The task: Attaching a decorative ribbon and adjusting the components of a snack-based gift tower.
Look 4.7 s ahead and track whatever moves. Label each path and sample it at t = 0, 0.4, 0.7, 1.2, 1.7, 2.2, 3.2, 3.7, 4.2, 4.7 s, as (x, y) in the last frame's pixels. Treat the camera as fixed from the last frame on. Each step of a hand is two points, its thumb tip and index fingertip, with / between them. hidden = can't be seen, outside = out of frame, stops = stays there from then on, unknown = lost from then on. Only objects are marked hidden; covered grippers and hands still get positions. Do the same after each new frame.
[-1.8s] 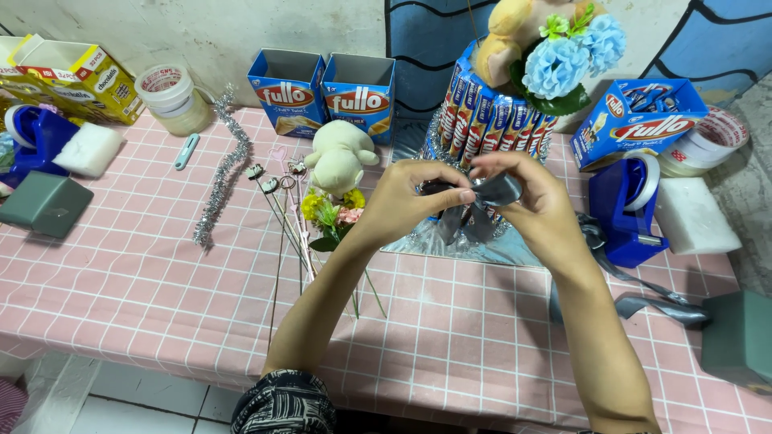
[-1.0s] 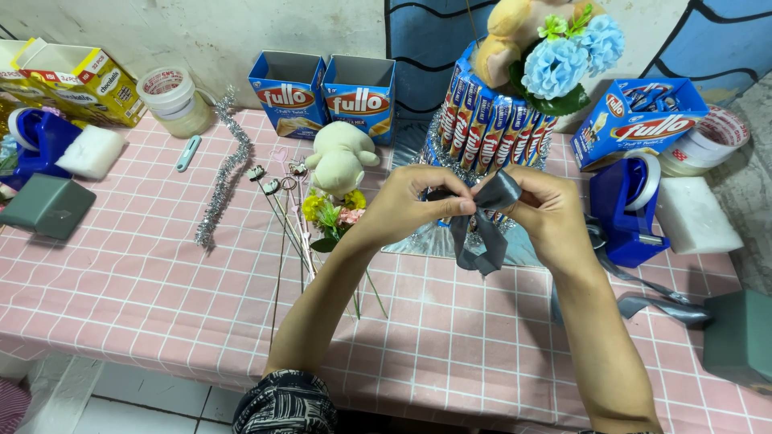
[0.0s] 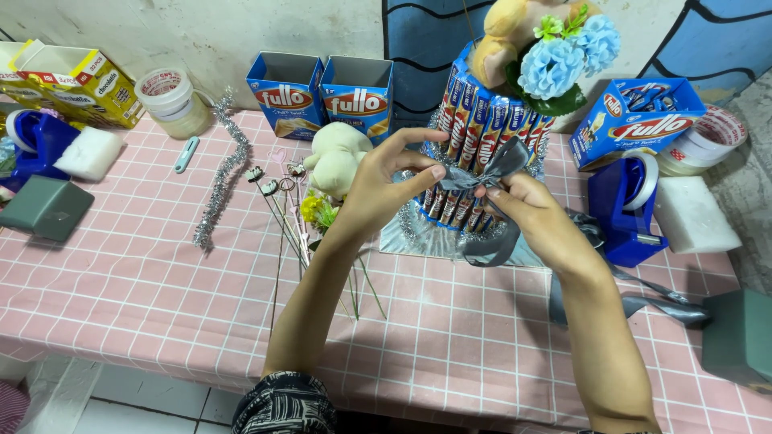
gray satin ribbon bow: (485, 183) (478, 185) (473, 187) (487, 184) (528, 131) (521, 126) (519, 118) (519, 121) (504, 120) (512, 113)
left hand: (442, 175)/(444, 132) (458, 195)/(455, 142) (450, 187)/(446, 135) (462, 181)/(461, 142) (472, 117)/(449, 81) (506, 152)/(511, 142) (485, 131)/(502, 117) (476, 126)/(499, 115) (484, 151)/(503, 139) (498, 144)/(506, 116)
right hand: (489, 188)/(471, 189) (468, 191)/(465, 206) (470, 193)/(465, 189) (494, 191)/(492, 175) (536, 133)/(544, 126) (532, 134)/(560, 128) (541, 137)/(555, 108) (542, 170)/(519, 170) (533, 142)/(508, 116) (545, 144)/(516, 122)

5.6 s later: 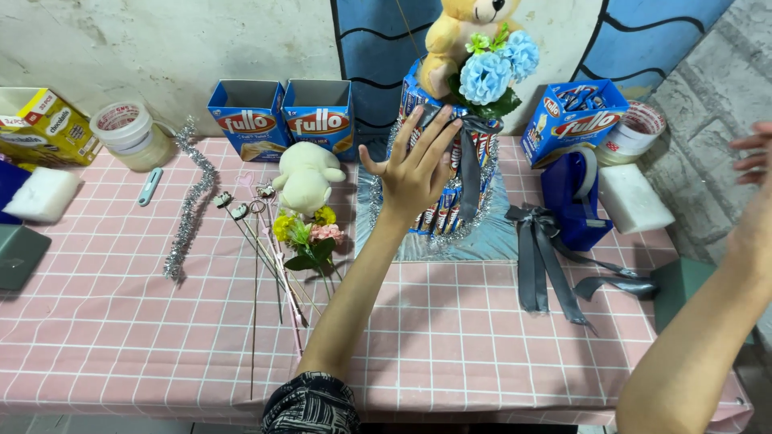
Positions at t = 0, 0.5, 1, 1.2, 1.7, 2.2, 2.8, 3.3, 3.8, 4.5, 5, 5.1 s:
left hand: (445, 149)/(459, 125) (445, 157)/(458, 127) (445, 161)/(459, 125) (449, 163)/(461, 126) (445, 173)/(459, 125) (446, 179)/(459, 124) (449, 176)/(460, 123) (457, 154)/(456, 124) (456, 151)/(455, 123) (447, 160)/(457, 128) (456, 159)/(458, 126) (457, 159)/(457, 126)

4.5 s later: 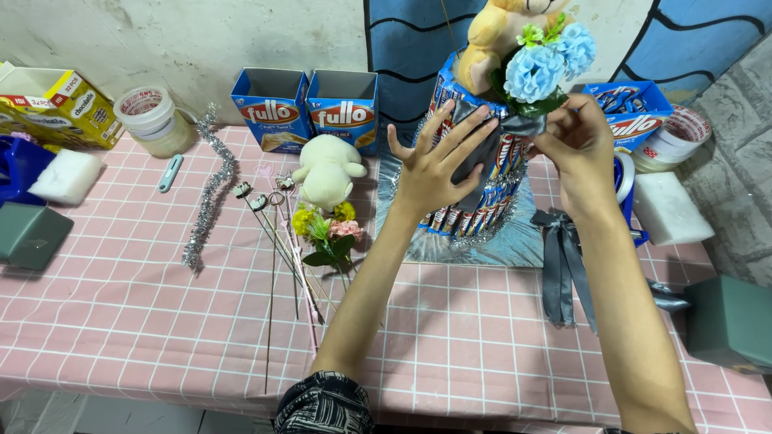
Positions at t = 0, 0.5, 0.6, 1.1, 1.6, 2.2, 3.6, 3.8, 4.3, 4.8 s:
left hand: (480, 161)/(494, 127) (488, 159)/(494, 125) (489, 159)/(493, 125) (489, 159)/(493, 124) (489, 159)/(493, 124) (494, 171)/(493, 125) (468, 148)/(494, 126) (469, 146)/(492, 126) (469, 142)/(492, 128) (473, 145)/(489, 143)
right hand: (535, 130)/(554, 108) (634, 198)/(633, 197) (634, 210)/(636, 210) (626, 221)/(624, 221) (629, 244)/(625, 242) (634, 253)/(633, 257) (497, 133)/(546, 122) (515, 130)/(570, 110) (572, 144)/(574, 147) (497, 134)/(527, 128)

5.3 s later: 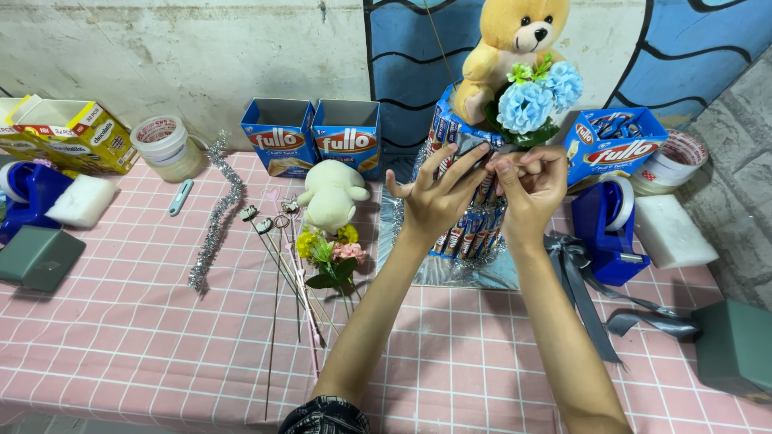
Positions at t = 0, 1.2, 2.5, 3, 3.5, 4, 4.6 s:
left hand: (475, 169)/(484, 169) (462, 165)/(485, 146) (471, 164)/(491, 149) (469, 161)/(490, 147) (480, 179)/(497, 154) (454, 150)/(449, 147) (451, 158)/(453, 158)
right hand: (500, 156)/(526, 160) (499, 152)/(517, 164) (504, 154)/(513, 159) (496, 150)/(504, 167) (495, 174)/(506, 173) (530, 159)/(542, 153) (534, 151)/(541, 159)

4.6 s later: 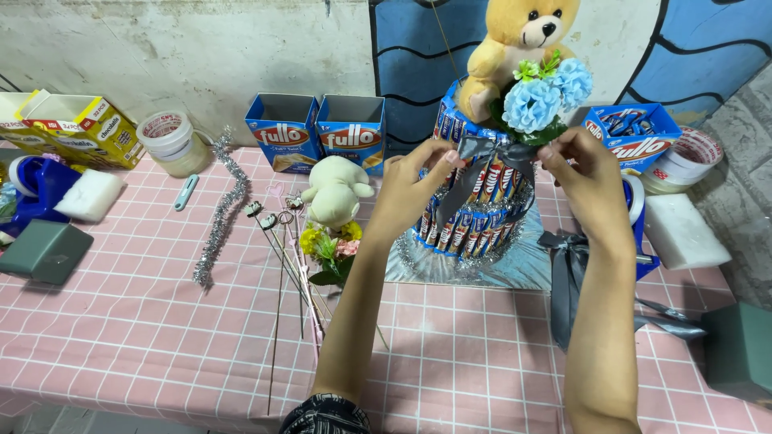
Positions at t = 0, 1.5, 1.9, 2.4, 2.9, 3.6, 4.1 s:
gray satin ribbon bow: (498, 148) (501, 162) (505, 161) (509, 161) stops
left hand: (456, 156)/(459, 156) (505, 192)/(495, 183) (518, 191)/(501, 183) (504, 186)/(514, 151) (496, 185)/(512, 150) stops
right hand: (542, 149)/(549, 157) (504, 189)/(512, 174) (513, 185)/(520, 172) (504, 186)/(507, 170) (514, 173)/(516, 168) (504, 170)/(517, 161) (516, 167)/(515, 162)

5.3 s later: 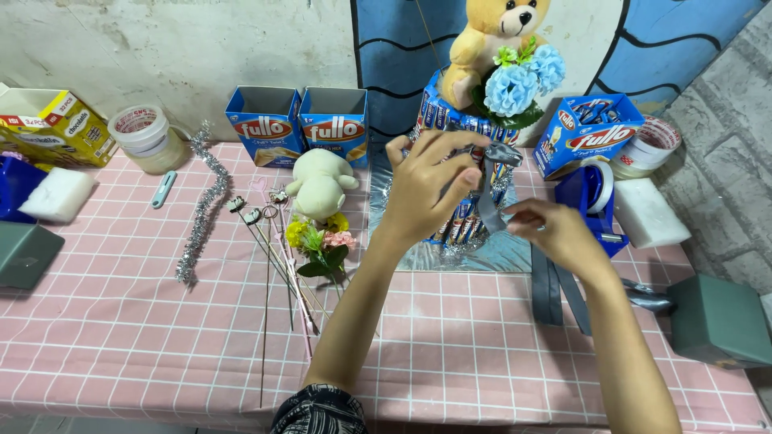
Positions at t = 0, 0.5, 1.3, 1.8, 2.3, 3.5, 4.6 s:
gray satin ribbon bow: (492, 156) (486, 142) (474, 142) (474, 132) stops
left hand: (481, 170)/(473, 185) (459, 141)/(445, 118) (453, 139)/(444, 133) (452, 141)/(442, 131) (405, 172)/(410, 174) (444, 241)/(445, 239) (444, 250)/(441, 239)
right hand: (508, 230)/(506, 211) (508, 143)/(516, 139) (485, 148)/(488, 154) (487, 131)/(483, 120) (481, 245)/(466, 244) (459, 256)/(457, 244) (453, 252)/(451, 249)

